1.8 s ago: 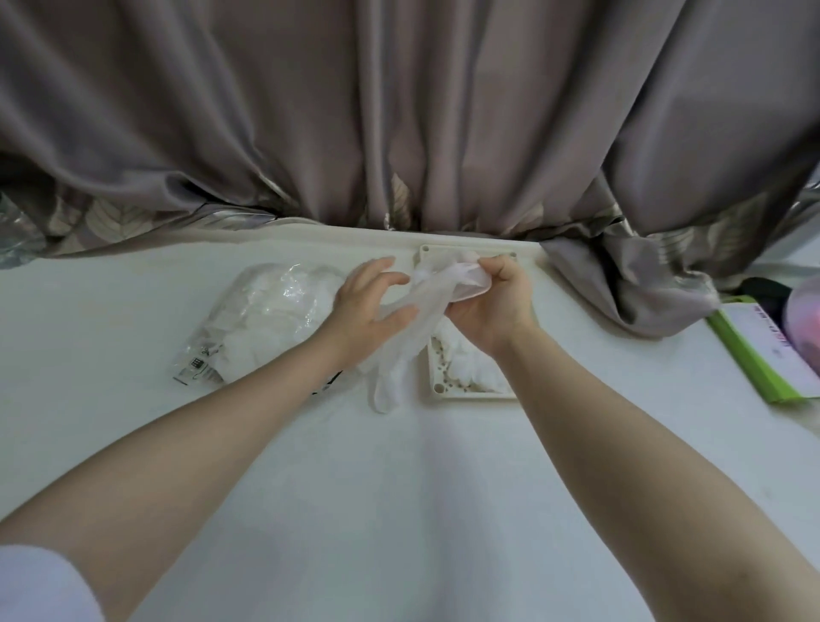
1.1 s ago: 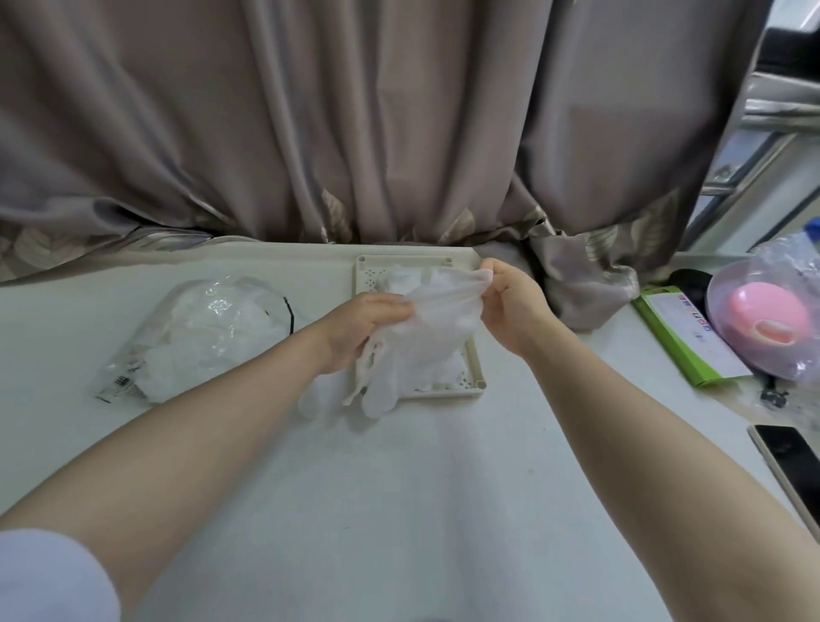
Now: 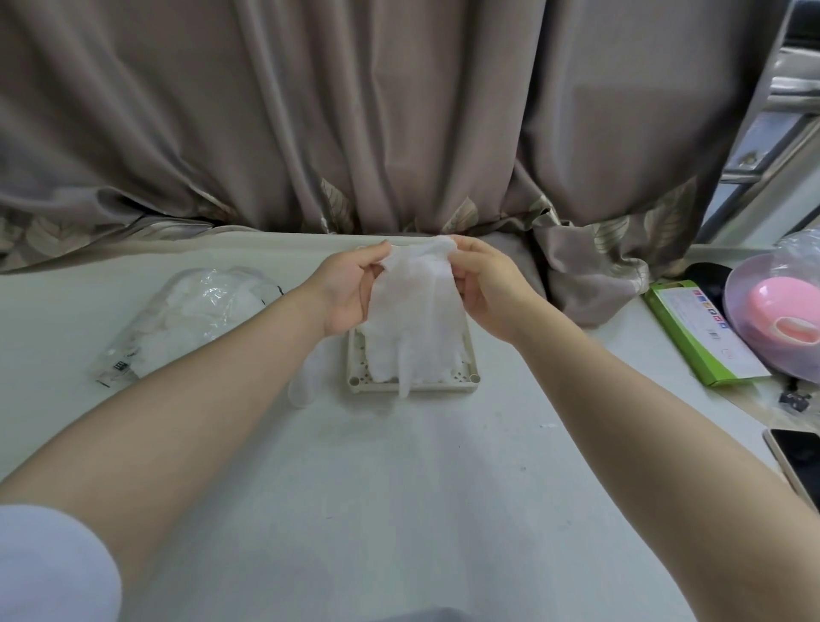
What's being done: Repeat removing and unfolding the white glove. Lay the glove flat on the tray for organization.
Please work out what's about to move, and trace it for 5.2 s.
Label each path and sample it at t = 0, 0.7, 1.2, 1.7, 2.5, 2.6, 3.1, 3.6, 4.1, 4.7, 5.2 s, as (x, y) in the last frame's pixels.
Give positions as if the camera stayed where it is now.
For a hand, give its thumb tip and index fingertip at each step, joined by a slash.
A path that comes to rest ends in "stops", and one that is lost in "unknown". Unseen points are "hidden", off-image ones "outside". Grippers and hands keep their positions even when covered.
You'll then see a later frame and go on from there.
white disposable glove: (415, 308) (417, 315) (413, 313) (407, 319) (399, 316) (403, 315) (411, 318) (405, 318) (424, 353) stops
white disposable glove: (310, 377) (310, 377) (310, 377) (310, 377) (310, 377) (310, 377) (310, 377) (310, 377) (301, 370) (280, 325) (330, 322)
left hand: (391, 245)/(415, 258) (395, 294)/(399, 290) (396, 295)/(400, 271) (377, 321)/(384, 310) (330, 317)/(336, 314) (350, 318)/(358, 316) (395, 337)/(406, 336) (373, 315)/(385, 315) (296, 358)/(300, 347) (286, 299)/(295, 303) (308, 338)/(301, 343)
right hand: (444, 259)/(430, 253) (435, 276)/(422, 275) (431, 270)/(426, 245) (403, 355)/(417, 304) (399, 322)/(407, 304) (408, 321)/(415, 309) (425, 307)/(422, 290) (406, 292)/(405, 289) (348, 314)/(347, 321) (313, 331)/(308, 332) (377, 281)/(372, 287)

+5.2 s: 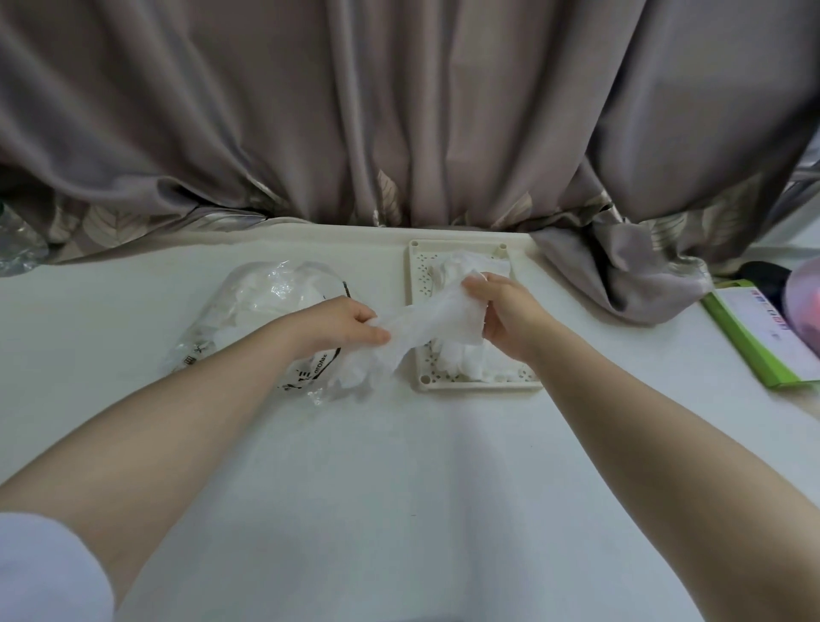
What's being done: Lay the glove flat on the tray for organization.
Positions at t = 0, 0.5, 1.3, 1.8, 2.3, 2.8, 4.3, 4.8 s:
white disposable glove: (416, 323) (491, 331) (508, 311) (515, 272) (491, 306) (481, 317) stops
left hand: (389, 338)/(379, 342) (496, 298)/(495, 290) (492, 280)/(504, 286) (516, 275)/(520, 268) (476, 270)/(495, 281) (458, 294)/(461, 298) (476, 319)/(454, 288) (467, 323)/(456, 288)
right hand: (462, 281)/(455, 287) (483, 267)/(467, 281) (537, 258)/(524, 260) (542, 233)/(502, 248) (493, 272)/(475, 280) (482, 269)/(481, 261) (495, 314)/(500, 286) (505, 280)/(489, 274)

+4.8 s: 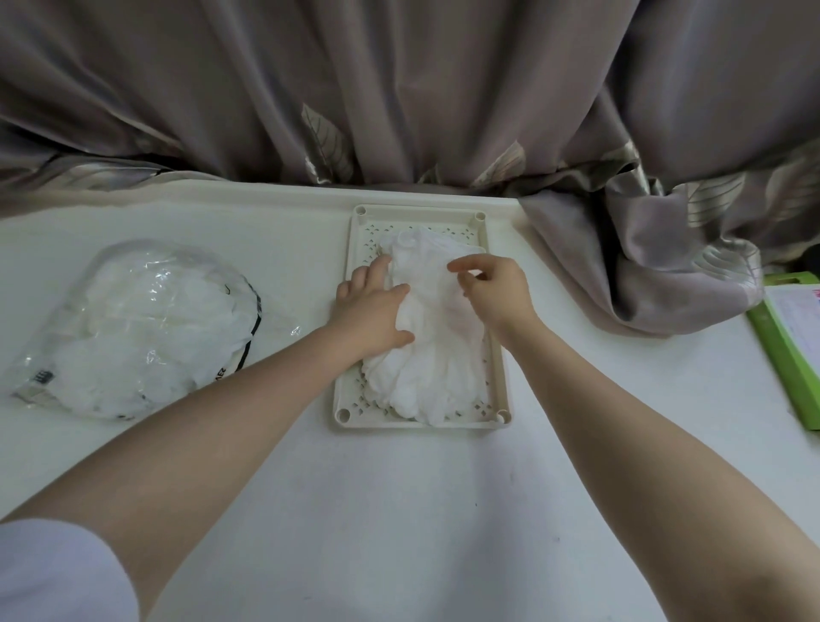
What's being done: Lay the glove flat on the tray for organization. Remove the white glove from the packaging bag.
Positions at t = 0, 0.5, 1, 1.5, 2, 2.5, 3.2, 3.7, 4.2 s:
white disposable glove: (433, 327) (418, 329) (413, 343) stops
white disposable glove: hidden hidden hidden hidden (178, 340) (122, 366) (212, 404) (386, 439) (439, 377)
left hand: (415, 331)/(407, 279) (401, 334)/(384, 279) (218, 321)/(240, 317) (174, 344)/(188, 277) (181, 366)/(201, 313) (178, 365)/(195, 326) (233, 337)/(223, 359) (363, 364)/(359, 377) (476, 380)/(478, 327)
right hand: (468, 275)/(448, 265) (409, 366)/(442, 290) (295, 323)/(298, 309) (205, 372)/(238, 328) (204, 367)/(217, 345) (206, 322)/(211, 327) (265, 306)/(269, 301) (410, 306)/(385, 329) (502, 284)/(463, 296)

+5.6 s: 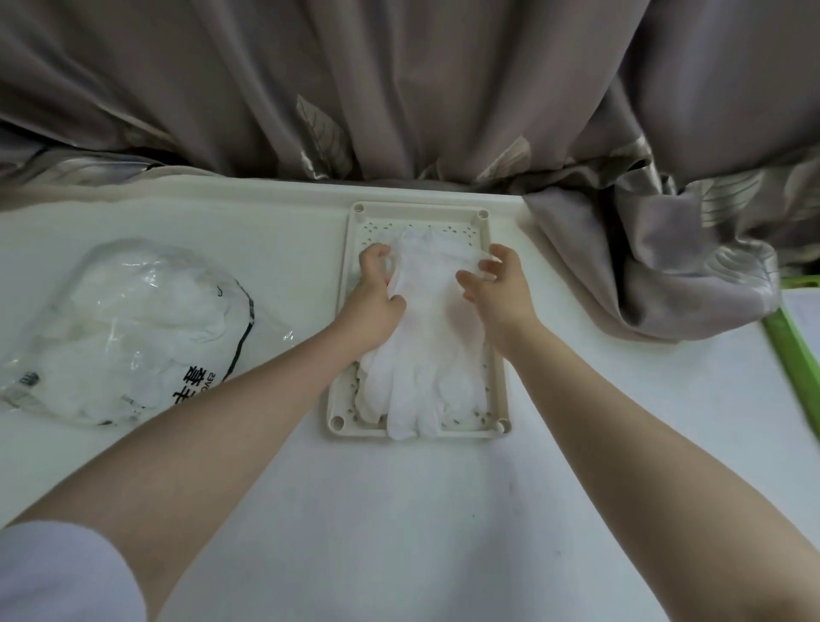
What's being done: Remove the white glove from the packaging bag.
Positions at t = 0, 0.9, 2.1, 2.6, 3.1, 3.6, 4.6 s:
white disposable glove: hidden hidden hidden (169, 313) (177, 301) (188, 340) (195, 354)
clear plastic glove bag: (138, 333) (138, 333) (152, 332) (133, 334) (140, 335) (123, 337) (78, 352)
left hand: (397, 296)/(393, 248) (423, 338)/(420, 282) (152, 342)/(173, 289) (148, 335)/(161, 280) (160, 331)/(168, 280) (153, 338)/(165, 281) (161, 351)/(187, 282)
right hand: (460, 273)/(488, 248) (406, 365)/(437, 287) (192, 365)/(190, 312) (166, 315)/(172, 308) (232, 299)/(204, 300) (209, 335)/(214, 352) (235, 308)/(211, 313)

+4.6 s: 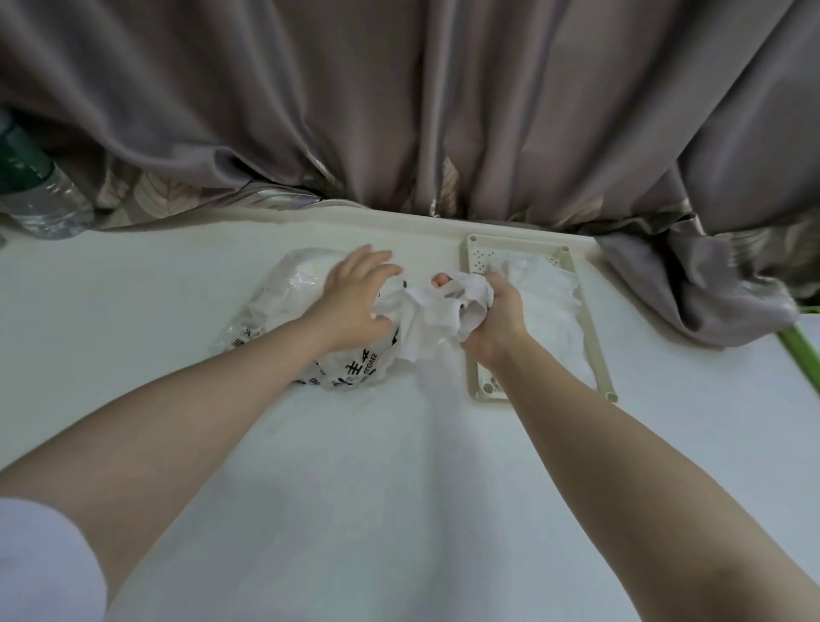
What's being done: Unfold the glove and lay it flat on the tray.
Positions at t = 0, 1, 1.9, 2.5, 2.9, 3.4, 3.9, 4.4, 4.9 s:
white disposable glove: (545, 314) (545, 314) (545, 314) (540, 326) (552, 335) (550, 336) (543, 332) (562, 337) (554, 343)
white disposable glove: (433, 312) (479, 315) (550, 397) (506, 333) (502, 323) (499, 322) (482, 333) (488, 338) (509, 333)
left hand: (390, 315)/(400, 271) (457, 282)/(463, 232) (572, 385)/(564, 358) (518, 297)/(539, 309) (515, 290)/(520, 300) (511, 288)/(518, 297) (495, 292)/(501, 300) (495, 293)/(506, 309) (525, 296)/(539, 312)
right hand: (468, 281)/(453, 283) (475, 303)/(456, 289) (570, 375)/(548, 365) (527, 374)/(524, 363) (552, 309)/(553, 314) (535, 319)/(532, 290) (557, 291)/(544, 296) (534, 339)/(525, 335) (547, 327)/(539, 327)

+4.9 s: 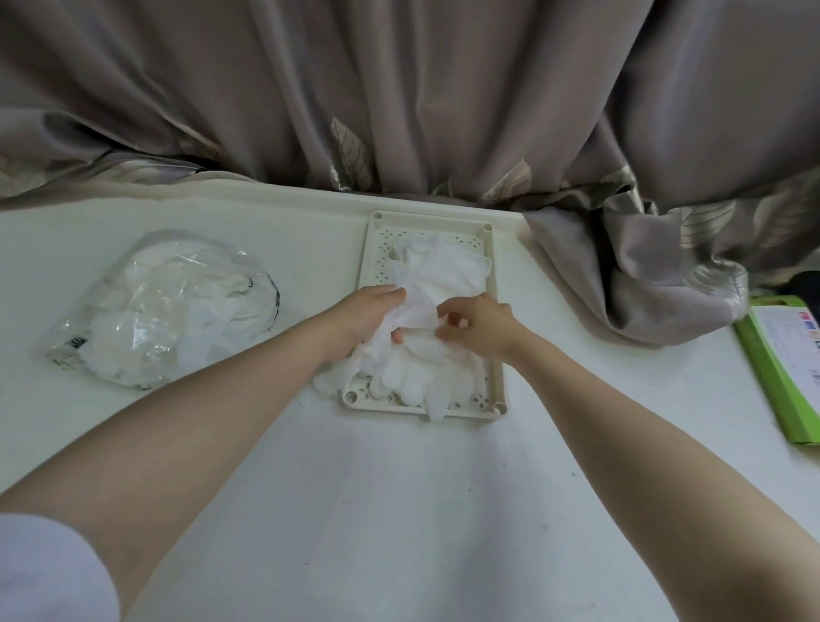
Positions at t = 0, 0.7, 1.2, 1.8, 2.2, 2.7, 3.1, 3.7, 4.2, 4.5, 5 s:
white disposable glove: (438, 344) (435, 348) (422, 347) (429, 345) (425, 351) (442, 352) (442, 352) hidden hidden hidden hidden
white disposable glove: (378, 333) (373, 335) (349, 341) (364, 335) (369, 328) (384, 317) (403, 312) (457, 358) (433, 337) (431, 318) (434, 316)
left hand: (401, 289)/(414, 309) (379, 285)/(387, 301) (372, 292)/(369, 301) (375, 285)/(389, 300) (379, 279)/(395, 289) (399, 289)/(411, 289) (392, 304)/(409, 297) (428, 298)/(426, 307) (437, 281)/(449, 268) (432, 308)/(429, 267) (429, 277)/(413, 256)
right hand: (436, 324)/(432, 323) (441, 359)/(422, 358) (425, 335)/(441, 309) (443, 293)/(442, 302) (414, 346)/(423, 349) (462, 249)/(473, 231) (432, 285)/(428, 284) (495, 295)/(466, 294) (458, 303)/(462, 283) (443, 305)/(445, 277) (464, 303)/(462, 254)

